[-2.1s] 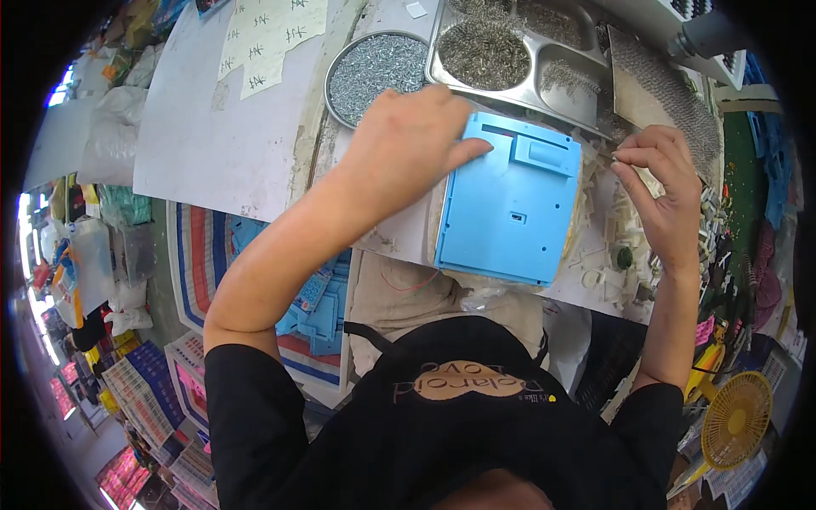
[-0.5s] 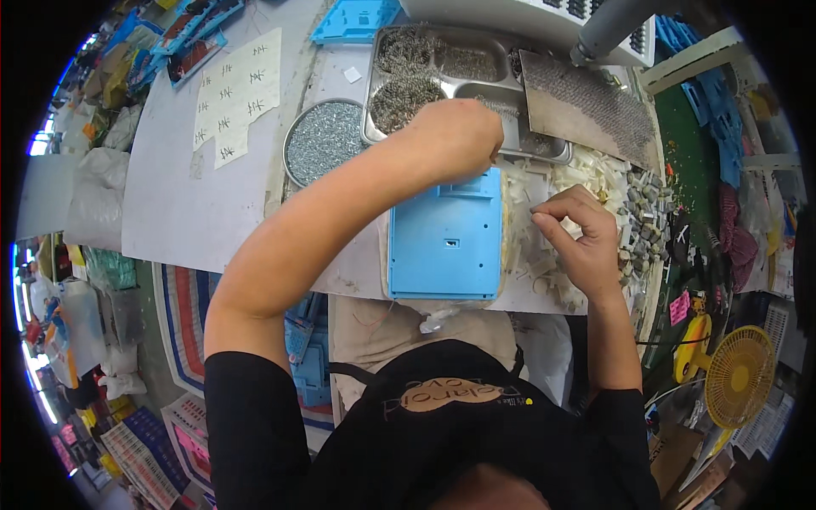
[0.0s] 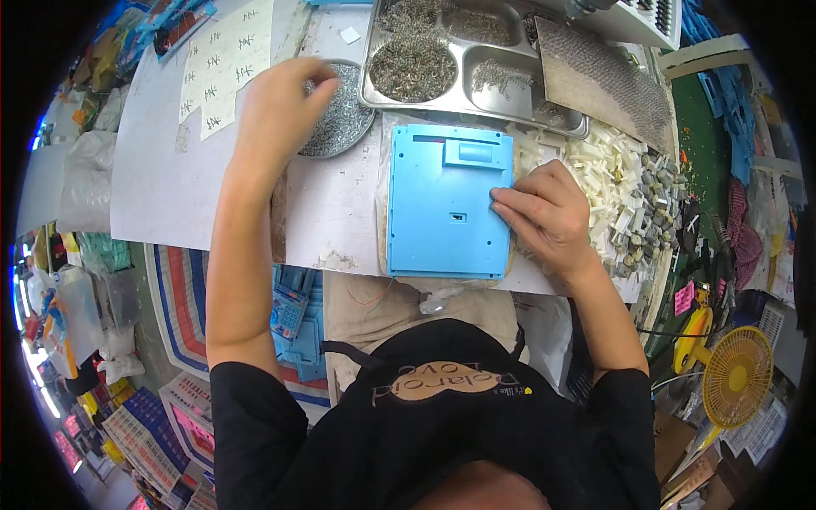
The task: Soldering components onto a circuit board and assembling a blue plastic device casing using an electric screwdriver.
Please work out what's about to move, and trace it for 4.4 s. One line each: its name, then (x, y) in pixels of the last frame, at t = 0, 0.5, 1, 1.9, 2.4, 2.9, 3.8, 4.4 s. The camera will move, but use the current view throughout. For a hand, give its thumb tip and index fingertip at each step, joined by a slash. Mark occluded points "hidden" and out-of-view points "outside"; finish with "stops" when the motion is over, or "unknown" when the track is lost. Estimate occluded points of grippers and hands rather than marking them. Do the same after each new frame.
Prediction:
grey electric screwdriver: (589, 6) (589, 6) (589, 6) hidden hidden hidden (688, 228) (662, 332)
left hand: (334, 85)/(328, 76) (319, 127)/(313, 119) (308, 115)/(302, 120) (464, 253)/(483, 238) (474, 322)/(481, 314) (452, 248)/(469, 232) (330, 120)/(323, 109) (333, 102)/(324, 103)
right hand: (499, 206)/(500, 195) (367, 95)/(359, 86) (331, 85)/(336, 79) (545, 249)/(548, 238) (580, 250)/(574, 203) unknown

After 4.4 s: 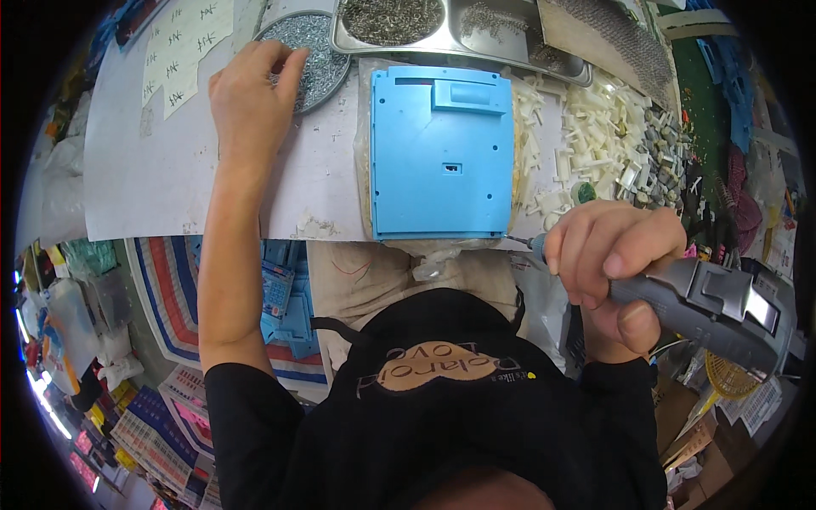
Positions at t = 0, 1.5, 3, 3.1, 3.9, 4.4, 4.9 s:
grey electric screwdriver: (682, 300) (699, 179) (731, 216) (723, 214) (671, 63) outside (575, 22)
left hand: (301, 56)/(292, 60) (451, 197)/(443, 189) (419, 194)/(401, 190) (417, 200)/(400, 190) (378, 171)/(350, 174) (420, 188)/(409, 188) (419, 182)/(411, 176)
right hand: (626, 345)/(624, 266) (595, 153)/(604, 134) (666, 301)/(629, 164) (627, 318)/(582, 162) outside (337, 10)/(372, 12) (326, 42)/(361, 33)

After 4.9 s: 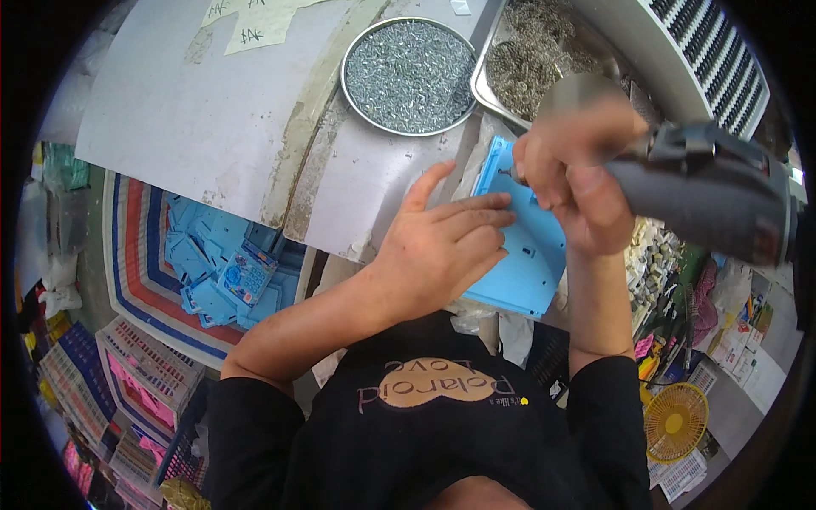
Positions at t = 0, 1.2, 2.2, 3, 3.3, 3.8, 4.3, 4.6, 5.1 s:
closed blue plastic casing: (520, 233) (520, 233) (520, 233) (520, 233) (520, 233) (520, 233) (520, 230) (555, 230) (169, 257)
grey electric screwdriver: (669, 189) (645, 417) (548, 501) (660, 454) (711, 350) (717, 344) (704, 374) (726, 410) (756, 333)
left hand: (493, 250)/(493, 245) (435, 256)/(424, 262) (451, 274)/(453, 269) (471, 271)/(512, 248) (512, 256)/(536, 241) (510, 256)/(536, 241) (517, 250)/(545, 228) (506, 179)/(529, 151) (167, 246)/(149, 268)
right hand: (585, 167)/(582, 154) (636, 391)/(632, 327) (572, 445)/(569, 376) (622, 407)/(625, 364) (675, 310)/(673, 277) (682, 305)/(678, 276) (654, 344)/(652, 319) (713, 391)/(720, 352) (724, 294)/(719, 265)

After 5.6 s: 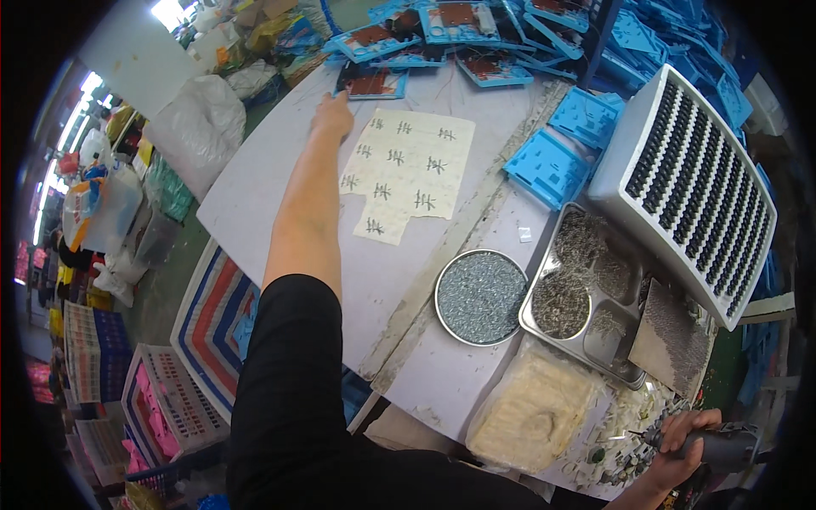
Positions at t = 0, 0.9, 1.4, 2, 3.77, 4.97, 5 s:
grey electric screwdriver: (717, 448) (718, 301) stops
open blue casing with circuit board: (372, 83) (327, 375) (532, 432) (540, 415) stops
small round black speaker: hidden hidden hidden hidden hidden (747, 296) (752, 328)
left hand: (346, 108)/(349, 91) (245, 302)/(247, 295) (491, 380)/(499, 380) (515, 399)/(548, 391) (459, 445)/(466, 437) (458, 437)/(470, 433) (456, 437)/(468, 433)
right hand: (699, 441)/(699, 421) (618, 482)/(621, 460) (573, 416)/(579, 391) (570, 409)/(584, 392) (533, 472)/(544, 457) (745, 300)/(750, 290) (739, 319)/(743, 308)

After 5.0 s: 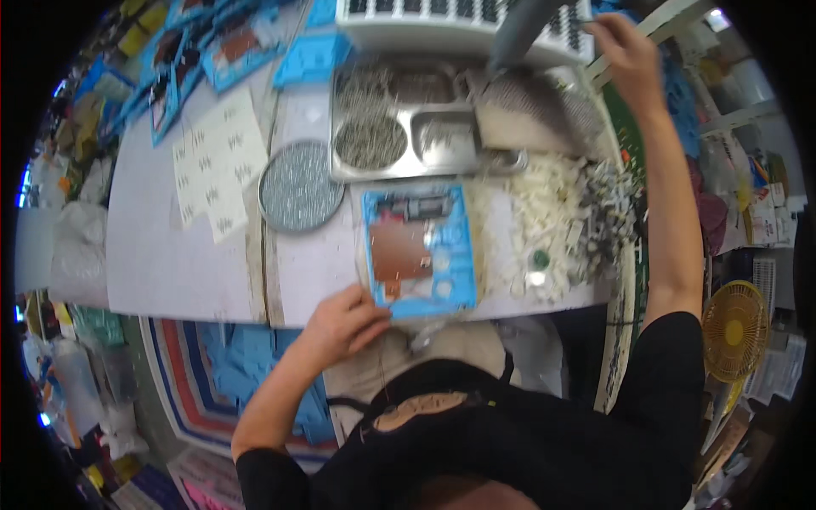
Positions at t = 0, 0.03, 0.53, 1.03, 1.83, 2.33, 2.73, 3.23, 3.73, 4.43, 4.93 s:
small round black speaker: (588, 25) (613, 45) (445, 286) stops
white plastic lever piece: hidden hidden hidden hidden (555, 245) (485, 188) (482, 192) (477, 241) (469, 297) (523, 289) (458, 261)
small metal spring: hidden hidden hidden hidden hidden hidden (461, 169) (441, 254) (461, 300) (444, 276) (432, 261)
left hand: (382, 326)/(386, 314) (380, 328)/(384, 316) (387, 328)/(391, 313) (383, 330)/(387, 316) (460, 138)/(459, 133) (481, 171)/(476, 152) (452, 168)/(449, 165) (429, 246)/(417, 235) (453, 301)/(445, 287) (458, 258)/(453, 249) (426, 251)/(421, 249)
right hand: (592, 33)/(592, 23) (594, 48)/(593, 38) (455, 284)/(450, 275) (467, 292)/(459, 276) (563, 248)/(559, 235) (480, 161)/(483, 174) (475, 163)/(478, 160) (485, 171)/(491, 163) (465, 294)/(472, 274) (525, 304)/(524, 279) (481, 275)/(475, 257)

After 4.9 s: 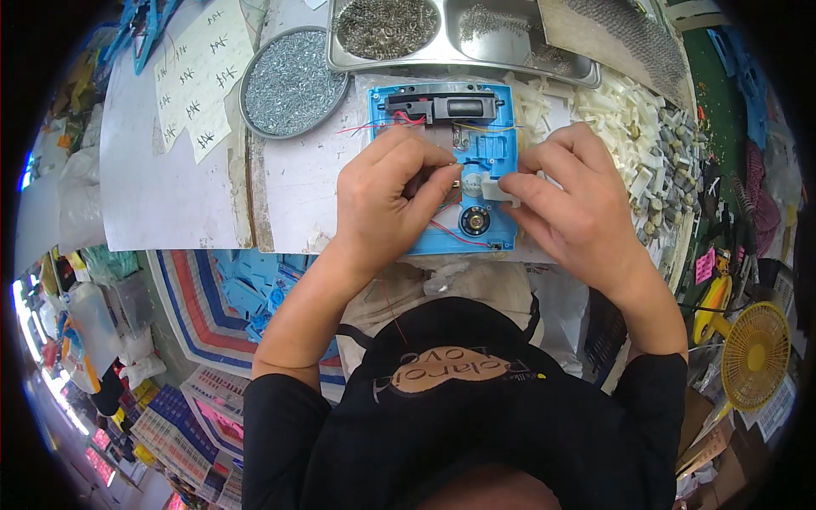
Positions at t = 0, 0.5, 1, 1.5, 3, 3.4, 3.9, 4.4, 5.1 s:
white plastic lever piece: (495, 189) (475, 186) (493, 187) stops
grey plastic button piece: hidden hidden hidden (674, 153) (613, 203) (596, 201) (531, 227) (526, 247) (525, 240)
small metal spring: hidden hidden hidden hidden (623, 141) (520, 251) (514, 249) stops
left hand: (452, 168)/(445, 166) (449, 171)/(443, 171) (425, 172)/(426, 158) (531, 179)/(532, 161) (609, 138)/(620, 123) (500, 251)/(515, 240) (506, 255)/(504, 216) (496, 245)/(498, 231) (491, 252)/(497, 234)
right hand: (522, 209)/(519, 186) (492, 203)/(496, 178) (670, 190)/(672, 178) (665, 165)/(674, 149) (613, 219)/(610, 183) (605, 215)/(597, 182) (536, 254)/(518, 200) (525, 256)/(540, 235) (533, 259)/(531, 243)

